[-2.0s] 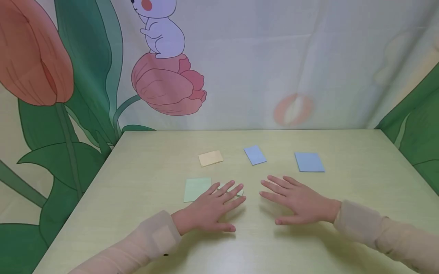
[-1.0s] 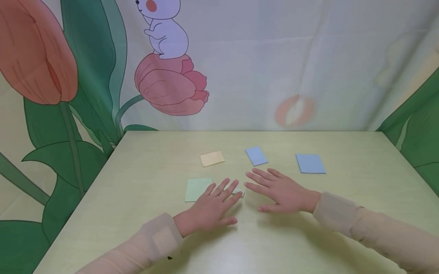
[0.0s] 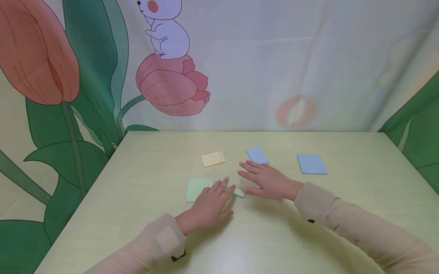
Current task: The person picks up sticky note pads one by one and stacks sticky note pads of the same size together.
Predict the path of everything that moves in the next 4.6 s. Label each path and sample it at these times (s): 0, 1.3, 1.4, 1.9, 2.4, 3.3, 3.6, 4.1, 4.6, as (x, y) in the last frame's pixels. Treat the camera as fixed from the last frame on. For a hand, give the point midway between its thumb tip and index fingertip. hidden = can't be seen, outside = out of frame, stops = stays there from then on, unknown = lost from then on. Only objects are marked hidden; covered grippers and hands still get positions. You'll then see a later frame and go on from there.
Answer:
right hand: (234, 176) (232, 179) (232, 179) (230, 180) (230, 182) (231, 187) (232, 190) stops

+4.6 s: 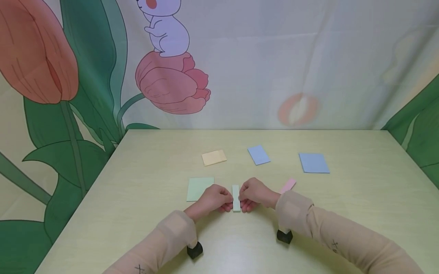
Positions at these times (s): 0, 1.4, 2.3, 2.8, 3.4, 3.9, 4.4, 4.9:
left hand: (227, 193) (227, 192) (231, 185) (241, 186) (252, 190) (260, 187) (265, 186) (267, 187)
right hand: (232, 192) (237, 191) (255, 189) (264, 187) (270, 185) (276, 184) stops

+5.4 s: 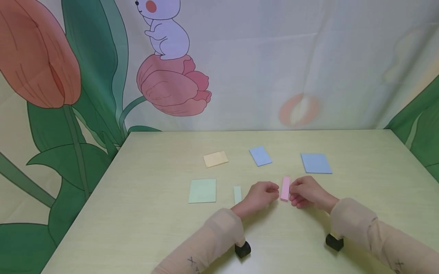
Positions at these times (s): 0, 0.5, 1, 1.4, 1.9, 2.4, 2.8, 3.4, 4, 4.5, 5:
narrow pink sticky note pad: (285, 189) (285, 189) (284, 190) (283, 193) (279, 195) (277, 198) (274, 199) (269, 200) stops
left hand: (267, 185) (267, 180) (269, 183) (268, 184) (265, 186) (263, 188) (261, 189) (257, 189) (257, 189) (252, 184) (234, 175)
right hand: (277, 184) (277, 180) (275, 180) (273, 182) (271, 184) (269, 186) (267, 187) (263, 187) (263, 188) (267, 197) (263, 201)

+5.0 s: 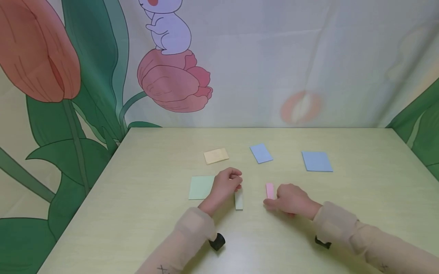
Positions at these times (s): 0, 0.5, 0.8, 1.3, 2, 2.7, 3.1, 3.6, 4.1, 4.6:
narrow pink sticky note pad: (270, 195) (271, 195) (270, 195) (269, 195) (260, 194) (251, 196) (247, 199) (243, 200) (241, 199) (240, 195)
left hand: (234, 172) (228, 176) (228, 178) stops
right hand: (263, 198) (263, 198) (264, 199) (262, 199) (258, 197) (253, 198) (251, 198) (247, 197) (245, 194) (243, 186)

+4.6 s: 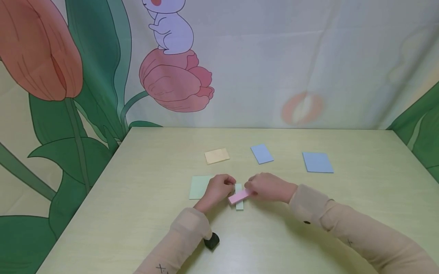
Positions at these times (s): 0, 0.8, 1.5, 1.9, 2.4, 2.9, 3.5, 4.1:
right hand: (244, 186) (238, 183) (235, 180) (233, 179) (234, 177) (240, 188) (237, 187) (237, 186)

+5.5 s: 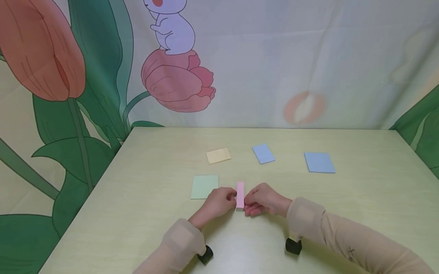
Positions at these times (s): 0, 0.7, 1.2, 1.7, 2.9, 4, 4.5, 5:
left hand: (229, 191) (230, 184) (231, 183) (227, 197) (228, 185) (226, 203) (230, 203) (229, 202)
right hand: (236, 195) (239, 180) (239, 180) (241, 190) (241, 185) (235, 170) (234, 174) (234, 174)

